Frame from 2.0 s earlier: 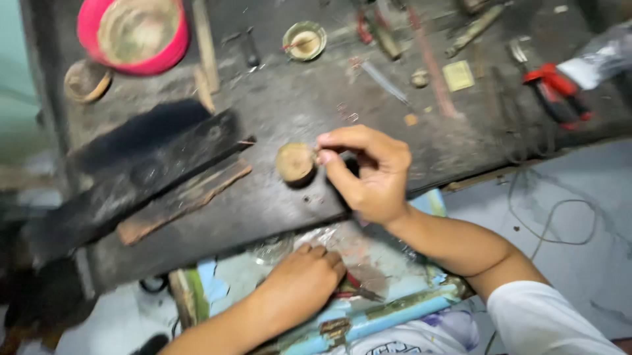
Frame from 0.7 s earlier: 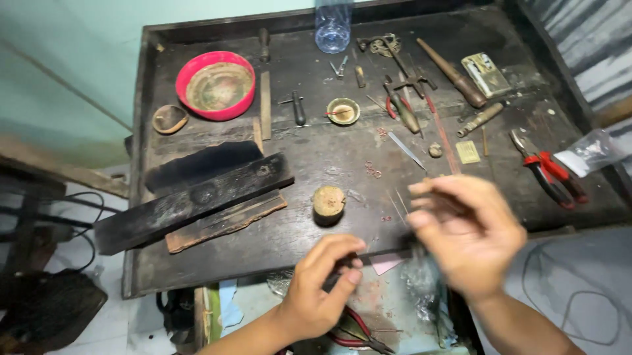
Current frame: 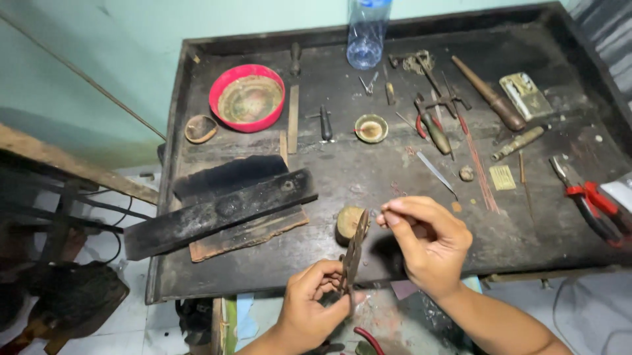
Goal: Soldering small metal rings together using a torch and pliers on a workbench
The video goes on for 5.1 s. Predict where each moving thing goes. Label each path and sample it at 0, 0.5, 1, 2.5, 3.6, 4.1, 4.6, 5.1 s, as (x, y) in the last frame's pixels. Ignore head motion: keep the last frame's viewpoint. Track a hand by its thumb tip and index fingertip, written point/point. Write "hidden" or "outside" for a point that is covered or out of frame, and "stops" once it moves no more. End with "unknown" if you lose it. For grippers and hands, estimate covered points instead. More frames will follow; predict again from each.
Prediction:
dark metal shears: (353, 258) (367, 269) (364, 270) (363, 269) (366, 276) (357, 275) (321, 234) (345, 316)
small copper ring piece: (381, 216) (389, 218) (386, 220) (385, 219) (393, 220) (395, 201) (398, 185) (371, 222)
left hand: (364, 295)/(352, 275) (365, 301)/(364, 290) (362, 298)/(361, 292) (357, 296)/(348, 307) (364, 302)/(362, 303) (358, 301)/(355, 298) (319, 259)/(318, 262) (321, 314)/(329, 305)
right hand: (390, 212)/(389, 210) (396, 223)/(401, 214) (393, 224)/(397, 218) (389, 225)/(394, 219) (399, 226)/(421, 210) (410, 203)/(430, 186) (406, 176)/(406, 165) (381, 222)/(389, 207)

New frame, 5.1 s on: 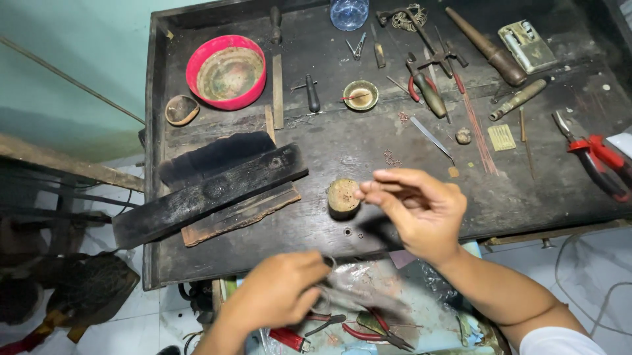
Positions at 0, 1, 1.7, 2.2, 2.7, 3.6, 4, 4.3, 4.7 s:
dark metal shears: (341, 291) (356, 311) (351, 313) stops
small copper ring piece: (358, 195) (349, 218) (336, 223) (316, 243) (318, 241) (311, 248) stops
left hand: (316, 290)/(324, 281) (332, 321)/(325, 307) (334, 268)/(338, 257) (316, 251)/(322, 247) (313, 244)/(316, 248) (309, 255)/(313, 253) (309, 255)/(313, 253) (308, 253)/(313, 251) (313, 249)/(317, 250)
right hand: (369, 195)/(377, 178) (365, 221)/(375, 201) (340, 235)/(346, 224) (322, 255)/(319, 243) (319, 253)/(321, 233) (320, 258)/(316, 252) (320, 256)/(316, 251) (321, 256)/(317, 249) (316, 261)/(315, 243)

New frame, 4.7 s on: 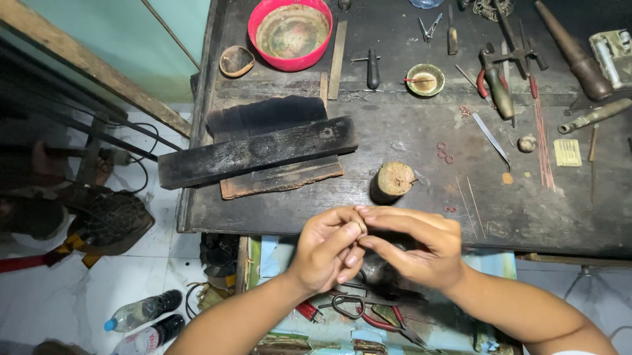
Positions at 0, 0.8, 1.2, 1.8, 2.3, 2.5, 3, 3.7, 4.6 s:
small copper ring piece: (361, 225) (363, 223) (361, 220) (360, 226) (359, 228) (357, 227) (357, 228) (359, 225) (416, 188)
right hand: (366, 241)/(368, 222) (364, 235)/(368, 210) (368, 226)/(361, 213) (366, 231)/(358, 213) (367, 232)/(364, 225) (367, 231)/(363, 228) (362, 232)/(361, 232) (357, 235)/(356, 218) (425, 195)/(424, 194)

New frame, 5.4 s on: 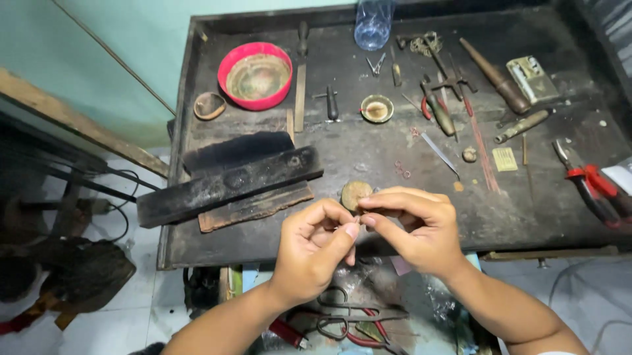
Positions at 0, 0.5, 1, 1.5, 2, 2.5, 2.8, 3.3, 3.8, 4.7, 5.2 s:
small copper ring piece: (359, 218) (356, 230) (356, 231) (355, 232) (355, 237) (356, 237) (362, 235) stops
left hand: (354, 227)/(351, 233) (349, 236)/(345, 243) (352, 236)/(347, 241) (351, 237)/(346, 241) (350, 238)/(344, 245) (352, 238)/(346, 245) (358, 243)/(355, 241) (357, 242)/(352, 232) stops
right hand: (364, 218)/(363, 206) (364, 228)/(362, 221) (360, 231)/(360, 225) (359, 232)/(358, 229) (362, 236)/(362, 236) stops

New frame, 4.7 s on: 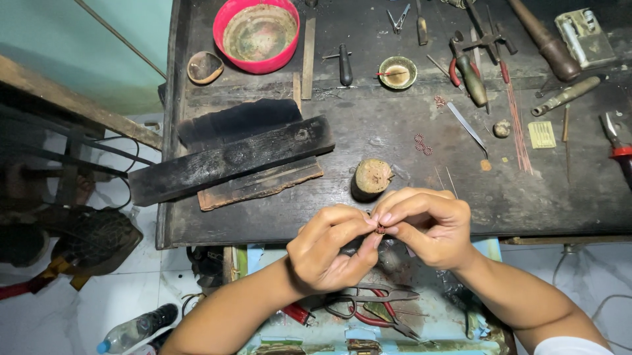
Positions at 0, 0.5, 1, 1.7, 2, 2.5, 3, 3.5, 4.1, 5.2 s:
left hand: (374, 236)/(370, 224) (375, 237)/(370, 224) (375, 238)/(371, 223) (373, 237)/(365, 221) (368, 236)/(370, 225) (370, 236)/(372, 223) (368, 230)/(369, 216) (373, 232)/(368, 218) (371, 233)/(372, 217) (369, 225)/(366, 210)
right hand: (385, 227)/(384, 223) (383, 228)/(385, 223) (384, 228)/(386, 223) (384, 227)/(386, 222) (385, 226)/(387, 220) (389, 228)/(387, 223) (389, 223)/(384, 212) (391, 222)/(387, 217) (389, 223)/(385, 215) (384, 216)/(383, 209)

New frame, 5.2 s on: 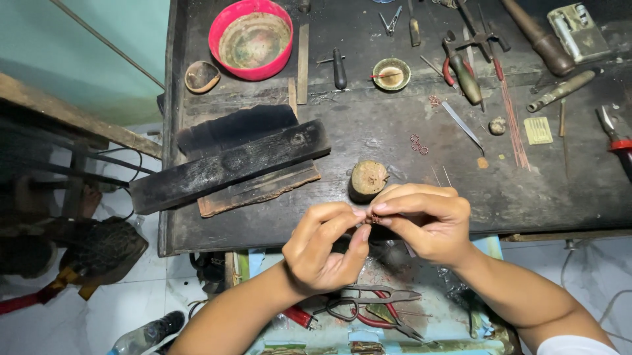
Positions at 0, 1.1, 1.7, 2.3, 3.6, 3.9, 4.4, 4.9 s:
small copper ring piece: (372, 219) (372, 213) (447, 151) (438, 183) (392, 208) (392, 213) (387, 220) (381, 225)
small greenish flux dish with red stick: (391, 74) (391, 74) (391, 74) (396, 76) (340, 212) (334, 208) stops
left hand: (363, 227)/(359, 213) (369, 221)/(364, 210) (389, 107)/(386, 62) (402, 95)/(387, 63) (340, 222)/(334, 207) (321, 222)/(312, 199) (379, 239)/(367, 217) (377, 235)/(373, 220)
right hand: (378, 218)/(377, 211) (378, 215)/(382, 203) (447, 156)/(456, 144) (434, 186)/(442, 176) (397, 209)/(398, 201) (396, 213)/(397, 204) (388, 221)/(390, 214) (383, 229)/(384, 220)

